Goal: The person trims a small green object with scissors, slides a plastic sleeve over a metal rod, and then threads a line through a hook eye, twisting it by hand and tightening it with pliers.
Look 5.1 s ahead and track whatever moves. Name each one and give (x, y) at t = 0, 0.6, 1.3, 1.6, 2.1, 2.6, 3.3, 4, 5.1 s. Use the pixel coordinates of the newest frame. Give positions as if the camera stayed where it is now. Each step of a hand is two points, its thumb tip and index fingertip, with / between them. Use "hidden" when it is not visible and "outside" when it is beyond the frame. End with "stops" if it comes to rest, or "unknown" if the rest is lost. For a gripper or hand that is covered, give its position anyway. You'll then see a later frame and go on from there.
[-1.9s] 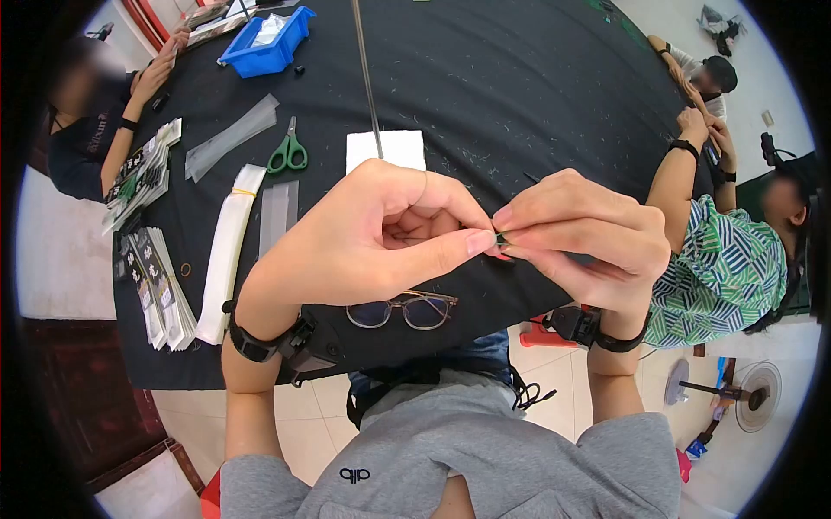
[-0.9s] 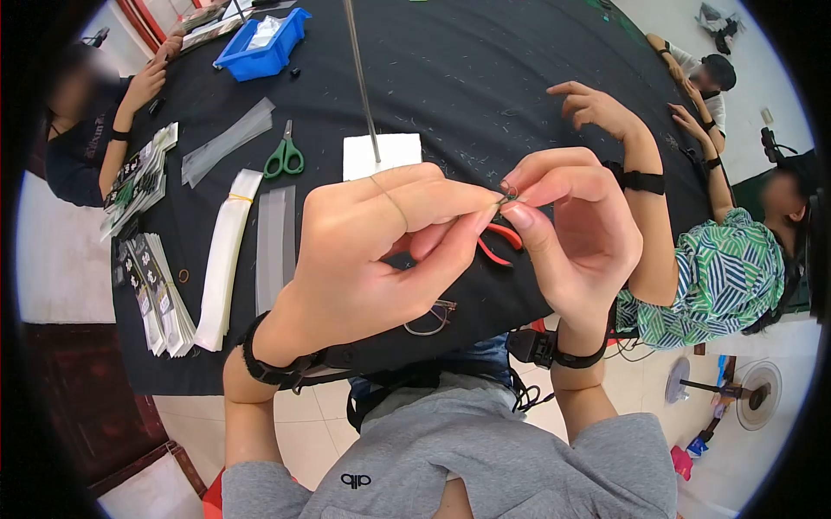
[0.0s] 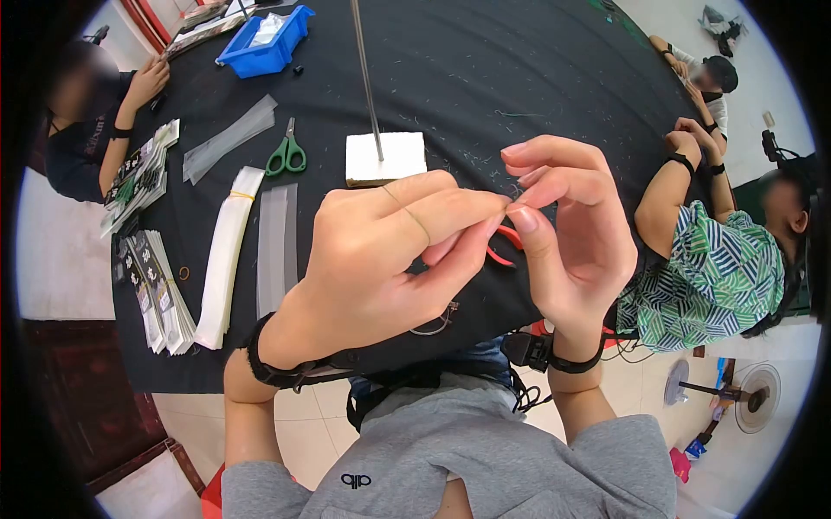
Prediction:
fishing hooks tied with green line: (510, 199) (467, 166) (395, 221) (402, 231) (407, 237) (408, 237) (400, 227) (415, 232) (414, 249)
red-handled pliers: (500, 239) (500, 239) (487, 216) (462, 244) (451, 246) (461, 245) (495, 232) (485, 228) (485, 228)
black scissors: (563, 203) (563, 203) (563, 203) (563, 203) (563, 203) (563, 203) (563, 203) (552, 192) (540, 208)
left hand: (471, 221)/(490, 208) (442, 181)/(455, 176) (387, 234)/(395, 229) (392, 248)/(401, 242) (396, 253)/(405, 244) (397, 253)/(405, 246) (392, 244)/(400, 238) (404, 242)/(413, 243) (402, 260)/(412, 260)
right hand: (498, 209)/(526, 190) (533, 217)/(543, 209) (498, 242)/(505, 235) (462, 284)/(477, 271) (454, 286)/(464, 269) (454, 285)/(464, 268) (467, 265)/(479, 260) (554, 208)/(555, 196) (522, 239)/(553, 194)

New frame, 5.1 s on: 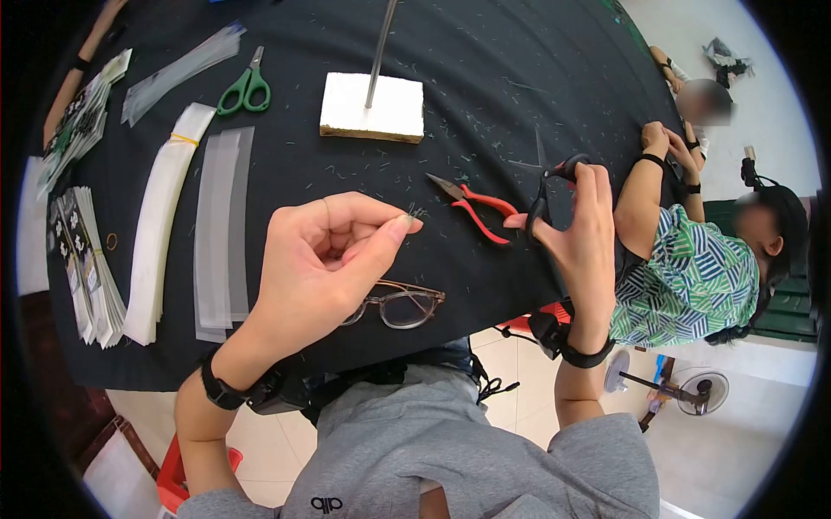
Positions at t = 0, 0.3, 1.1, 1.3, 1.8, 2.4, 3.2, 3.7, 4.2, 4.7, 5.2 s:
black scissors: (543, 184) (503, 220) (460, 234) (463, 233) (469, 232) (473, 226) (457, 229) (471, 225) (460, 226) (496, 215) (459, 227)
right hand: (525, 217)/(568, 171) (457, 265)/(509, 221) (448, 269)/(478, 225) (470, 266)/(487, 233) (478, 262)/(494, 239) (437, 271)/(484, 218) (430, 269)/(475, 228) (438, 269)/(490, 218) (427, 272)/(478, 226) (453, 251)/(505, 223) (429, 266)/(478, 226)

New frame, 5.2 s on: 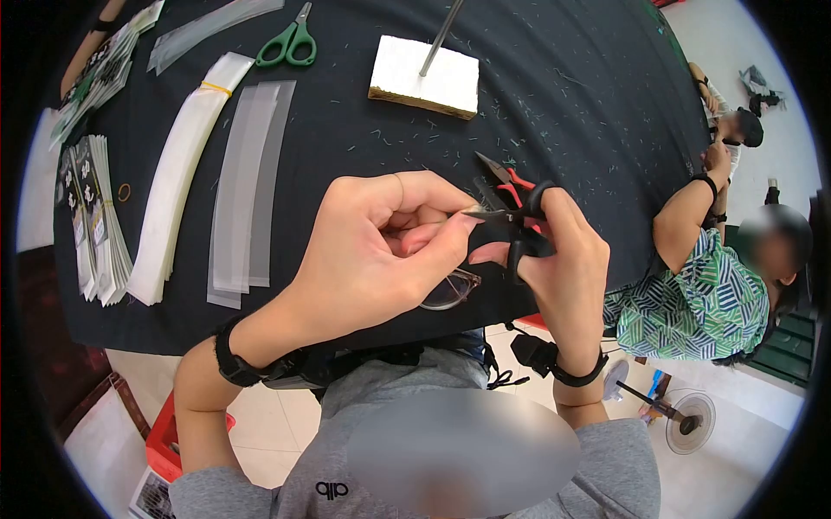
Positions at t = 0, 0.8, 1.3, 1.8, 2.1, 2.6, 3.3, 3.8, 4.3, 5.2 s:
fishing hooks tied with green line: (476, 208) (508, 215) (503, 259) (507, 259) (491, 250) (492, 246) (491, 224) (485, 230) (480, 230) (495, 236)
black scissors: (517, 217) (593, 219) (596, 233) (572, 248) (530, 253) (527, 257) (602, 222) (524, 237) (520, 241) (593, 200)
left hand: (462, 227)/(473, 216) (486, 226)/(494, 233) (468, 274)/(481, 273) (462, 279)/(476, 278) (459, 266)/(472, 264) (464, 260)/(479, 256) (468, 240)/(474, 242) (467, 247)/(478, 240) (462, 246)/(473, 238) (472, 248)/(473, 253)
right hand: (476, 251)/(533, 217) (546, 230)/(596, 226) (507, 264)/(577, 220) (498, 280)/(565, 240) (479, 284)/(548, 251) (487, 279)/(545, 262) (567, 223)/(598, 244) (476, 271)/(539, 244) (494, 263)/(539, 247) (603, 211)/(610, 194)

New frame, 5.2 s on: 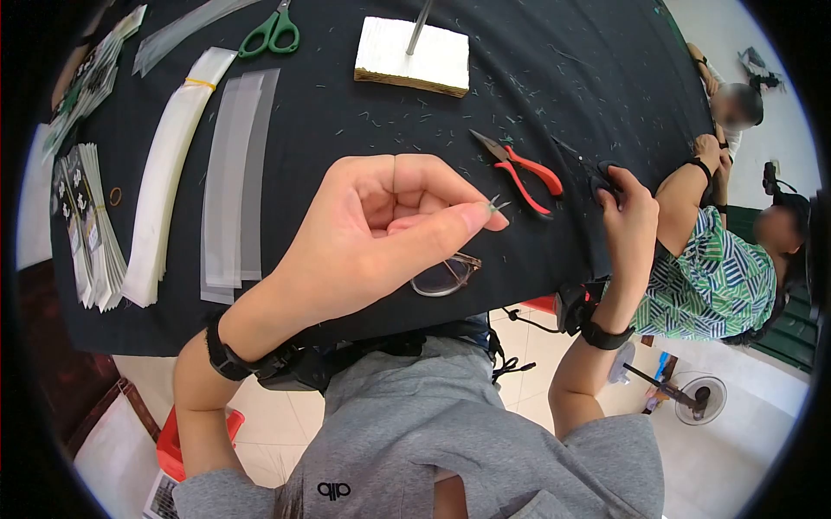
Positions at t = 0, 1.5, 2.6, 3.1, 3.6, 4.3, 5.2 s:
fishing hooks tied with green line: (495, 205) (497, 242) hidden hidden hidden hidden hidden
clear plastic sleeve: hidden hidden hidden hidden hidden (227, 121) (319, 163)
left hand: (471, 218)/(473, 226) (479, 255)/(477, 264) unknown
right hand: (604, 187)/(611, 169) (497, 250)/(502, 233) unknown

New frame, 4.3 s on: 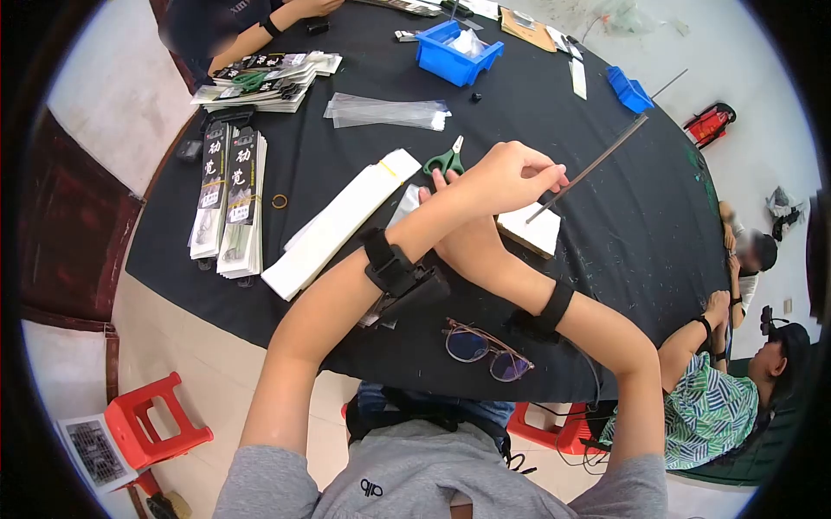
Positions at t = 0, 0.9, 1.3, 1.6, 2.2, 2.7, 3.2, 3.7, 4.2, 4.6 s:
clear plastic sleeve: (410, 211) (486, 274) (561, 270) (564, 300) (647, 185) (685, 104) (684, 96) (674, 94) (630, 122) (594, 150)
left hand: (559, 173)/(560, 181) (561, 169)/(558, 181) (560, 169)/(555, 180) (560, 169)/(557, 180) (558, 170)/(555, 182) (560, 171)/(557, 182) (560, 171)/(558, 182) (560, 170)/(558, 180) (526, 142)/(532, 159) (546, 143)/(549, 154)
right hand: (423, 226)/(420, 186) (549, 246)/(553, 206) (590, 258)/(586, 248) (598, 268)/(587, 259) (644, 239)/(630, 229) (686, 101)/(675, 89) (684, 92)/(674, 87) (660, 105)/(654, 97) (593, 166)/(591, 164) (557, 198)/(557, 190)

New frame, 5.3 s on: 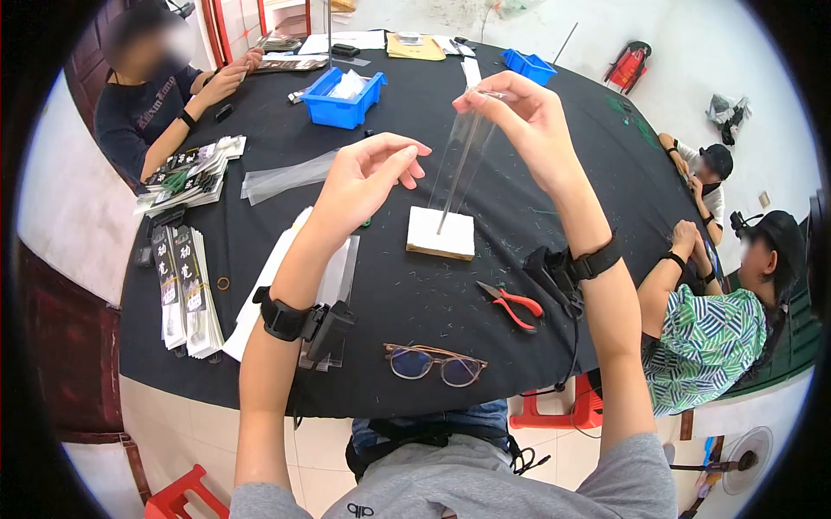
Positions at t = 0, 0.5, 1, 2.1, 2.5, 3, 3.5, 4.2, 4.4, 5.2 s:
clear plastic sleeve: (466, 153) (469, 127) (428, 107) (303, 129) (319, 170) hidden hidden hidden hidden hidden
small hook with green line: hidden hidden hidden hidden hidden hidden (536, 212) (546, 247) (540, 271) (533, 249)
left hand: (414, 148)/(427, 154) (414, 149)/(423, 144) (437, 180)/(382, 72) (295, 132)/(293, 129) (308, 183)/(299, 179) (333, 133)/(351, 96) (436, 137)/(457, 93) (511, 220)/(526, 216) (528, 244)/(536, 258) (526, 249)/(529, 254)
right hand: (475, 97)/(468, 96) (490, 61)/(481, 58) (441, 150)/(431, 122) (573, 295)/(573, 283) (610, 312)/(610, 301) (595, 253)/(593, 244) (543, 216)/(546, 209) (552, 249)/(553, 246) (547, 274)/(547, 266) (554, 262)/(568, 248)

